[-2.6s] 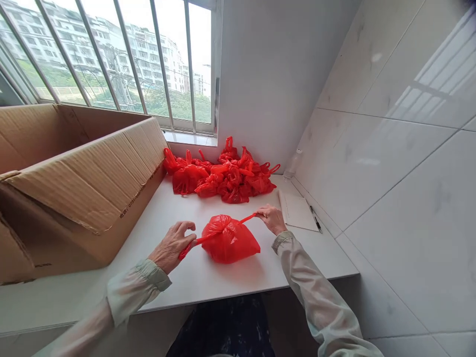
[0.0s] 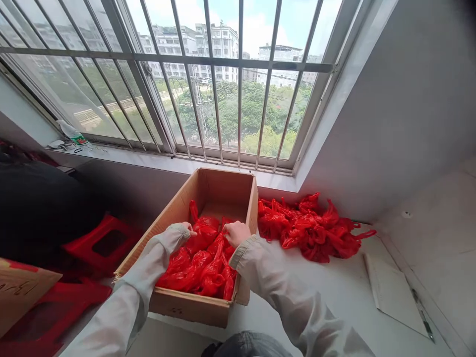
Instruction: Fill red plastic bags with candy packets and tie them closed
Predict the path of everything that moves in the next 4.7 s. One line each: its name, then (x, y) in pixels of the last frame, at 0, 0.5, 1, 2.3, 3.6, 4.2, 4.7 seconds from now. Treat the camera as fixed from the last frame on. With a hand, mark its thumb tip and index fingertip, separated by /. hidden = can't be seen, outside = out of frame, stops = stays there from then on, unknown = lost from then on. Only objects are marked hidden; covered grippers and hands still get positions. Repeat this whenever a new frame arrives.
red plastic bag of candy: (207, 231) (208, 229) (209, 227) (298, 275) (305, 279) (302, 279) (309, 290)
left hand: (198, 235)/(192, 234) (203, 229)/(199, 227) (199, 224)/(198, 223) (297, 281)/(287, 268) (296, 258)/(295, 271) (305, 260)/(303, 290) (323, 285)/(314, 287)
right hand: (227, 236)/(222, 235) (231, 235)/(226, 237) (219, 213)/(216, 212) (325, 267)/(322, 269) (324, 276)/(316, 281) (315, 288)/(311, 284) (329, 319)/(325, 309)

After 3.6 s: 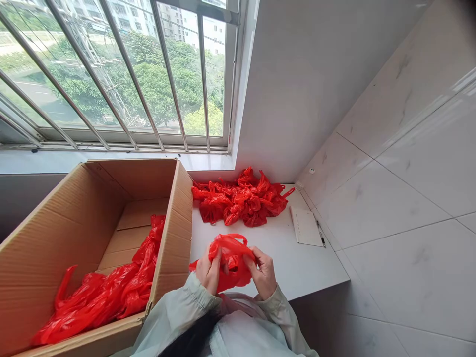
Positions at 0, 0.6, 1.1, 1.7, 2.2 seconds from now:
red plastic bag of candy: (230, 264) (225, 267) (222, 279) (219, 288) (222, 265)
left hand: (220, 247)/(223, 259) (226, 247)/(228, 275) (234, 269)/(232, 272) (216, 269)/(220, 280) (199, 276)/(201, 278)
right hand: (244, 254)/(241, 261) (236, 269)/(234, 266) (237, 301)/(236, 291) (222, 273)/(213, 270) (256, 236)/(251, 237)

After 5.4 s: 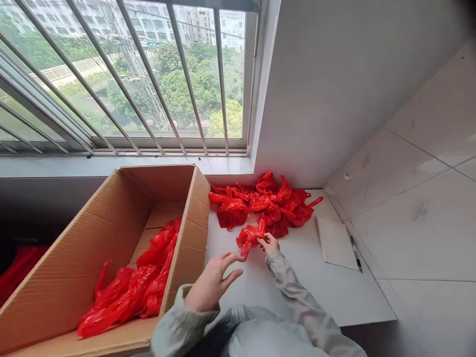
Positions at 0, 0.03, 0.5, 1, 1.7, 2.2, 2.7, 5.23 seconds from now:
red plastic bag of candy: (251, 238) (251, 241) (256, 293) (256, 291) (263, 283) (265, 283) (263, 288) (285, 278)
left hand: (238, 271)/(243, 262) (242, 270)/(246, 257) (245, 278)/(242, 281) unknown
right hand: (255, 236)/(260, 240) (256, 240)/(261, 245) (272, 277)/(277, 284) (287, 283)/(285, 289) (262, 281)/(260, 278) (260, 306)/(266, 301) (276, 291)/(276, 292) unknown

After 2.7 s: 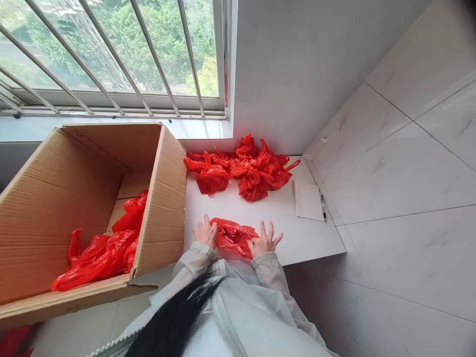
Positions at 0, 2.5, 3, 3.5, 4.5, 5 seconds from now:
red plastic bag of candy: (234, 238) (244, 218) (244, 218) (244, 218) (242, 221) (241, 223)
red and white candy packet: hidden (249, 232) (249, 233) (240, 255) hidden hidden
left hand: (213, 238)/(217, 229) (254, 235)/(248, 227) (251, 238)/(244, 232) (243, 251)/(238, 254) (230, 229)/(231, 226) (226, 233)/(229, 233)

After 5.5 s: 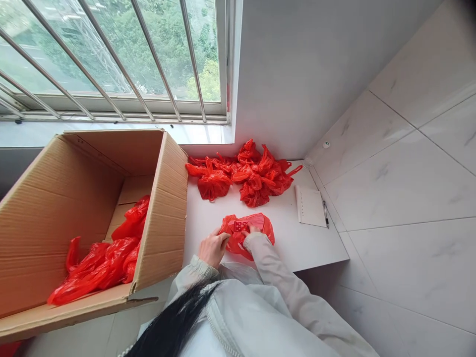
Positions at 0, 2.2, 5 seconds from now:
red plastic bag of candy: (246, 232) (248, 238) (247, 248)
left hand: (227, 237)/(230, 238) (225, 239)/(230, 229) (217, 251)/(225, 231)
right hand: (241, 243)/(240, 230) (243, 239)/(243, 228) (256, 249)/(250, 241)

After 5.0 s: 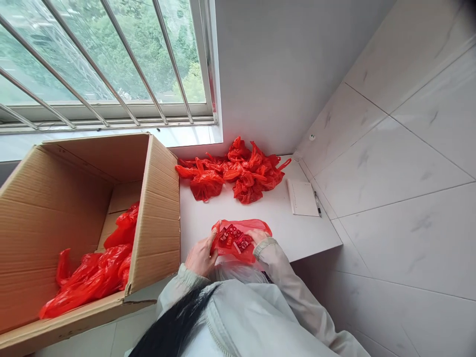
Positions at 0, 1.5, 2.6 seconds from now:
red plastic bag of candy: (239, 241) (238, 241) (231, 252)
left hand: (212, 248)/(219, 229) (241, 254)/(240, 228) (230, 254)/(223, 247)
right hand: (251, 243)/(245, 236) (242, 253)/(235, 256) (237, 251)/(233, 251)

